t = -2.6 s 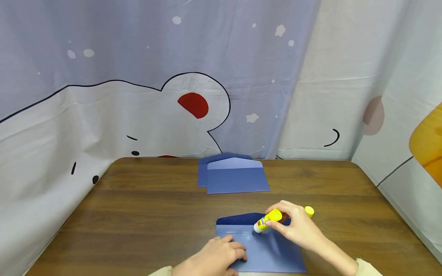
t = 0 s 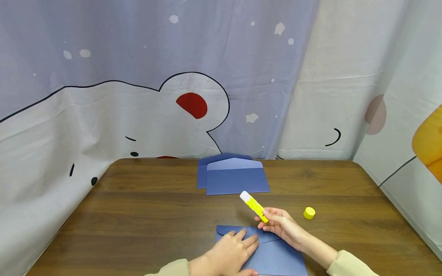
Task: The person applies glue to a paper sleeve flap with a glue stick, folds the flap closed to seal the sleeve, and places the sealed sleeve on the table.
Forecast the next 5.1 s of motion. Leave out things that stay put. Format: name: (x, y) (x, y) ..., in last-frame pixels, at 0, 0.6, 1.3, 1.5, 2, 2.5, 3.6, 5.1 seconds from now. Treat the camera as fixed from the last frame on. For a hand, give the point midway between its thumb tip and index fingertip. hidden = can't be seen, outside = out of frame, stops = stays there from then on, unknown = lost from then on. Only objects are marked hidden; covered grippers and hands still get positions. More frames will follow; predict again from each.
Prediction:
yellow glue stick: (255, 207) (251, 218) (261, 218) (262, 219) (261, 220) (262, 220) (262, 219) (267, 215)
left hand: (257, 254) (254, 258) (249, 251) (245, 252) (242, 246) (237, 246) (242, 232) (270, 252)
right hand: (259, 211) (255, 220) (264, 220) (265, 221) (266, 222) (265, 222) (265, 221) (269, 219)

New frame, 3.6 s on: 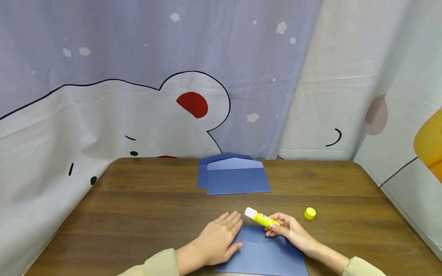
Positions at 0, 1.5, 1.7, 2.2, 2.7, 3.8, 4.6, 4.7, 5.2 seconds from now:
left hand: (242, 233) (271, 253) (267, 253) (261, 252) (235, 246) (241, 253) (233, 245) (231, 241) (227, 239)

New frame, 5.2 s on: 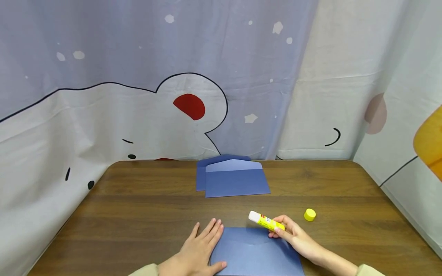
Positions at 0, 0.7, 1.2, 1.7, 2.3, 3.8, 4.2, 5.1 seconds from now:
yellow glue stick: (267, 222) (266, 222) (267, 222) (267, 222) (280, 215) (300, 221) (302, 222) (298, 223)
blue paper envelope: (257, 251) (257, 251) (256, 252) (257, 253) (243, 248) (145, 229) (133, 229) (130, 229)
left hand: (226, 242) (229, 244) (257, 249) (256, 248) (243, 247) (161, 227) (154, 224) (208, 189)
right hand: (272, 224) (271, 224) (271, 224) (272, 223) (283, 218) (309, 221) stops

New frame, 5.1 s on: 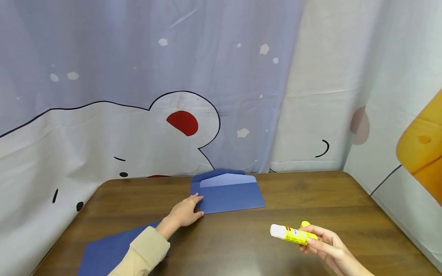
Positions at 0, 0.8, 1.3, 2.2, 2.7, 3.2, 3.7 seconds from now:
blue paper envelope: (231, 195) (237, 208) (238, 210) (237, 210) (241, 230) (249, 264) (252, 272)
blue paper envelope: (209, 181) (211, 191) (220, 188) stops
left hand: (203, 204) (210, 219) (210, 193) (207, 195) (209, 207) (217, 236) (218, 249)

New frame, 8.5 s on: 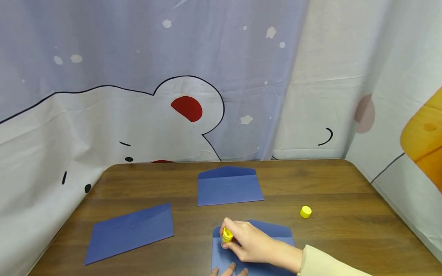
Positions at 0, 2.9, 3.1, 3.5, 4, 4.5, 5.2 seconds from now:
yellow glue stick: (227, 238) (295, 241) (282, 240) (287, 243) (289, 236) (243, 237) (216, 237)
right hand: (221, 238) (287, 238) (275, 239) (280, 241) (281, 236) (237, 237) (212, 239)

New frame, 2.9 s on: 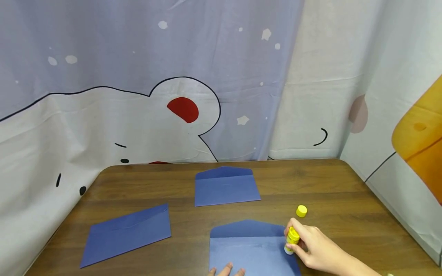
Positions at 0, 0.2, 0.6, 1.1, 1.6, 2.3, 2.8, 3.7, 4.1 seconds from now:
yellow glue stick: (291, 240) (278, 239) (284, 242) (285, 235) (240, 237) (213, 237) (223, 234) (249, 233) (265, 235)
right hand: (283, 238) (271, 239) (277, 241) (277, 236) (234, 237) (209, 240) (217, 234) (242, 234) (258, 235)

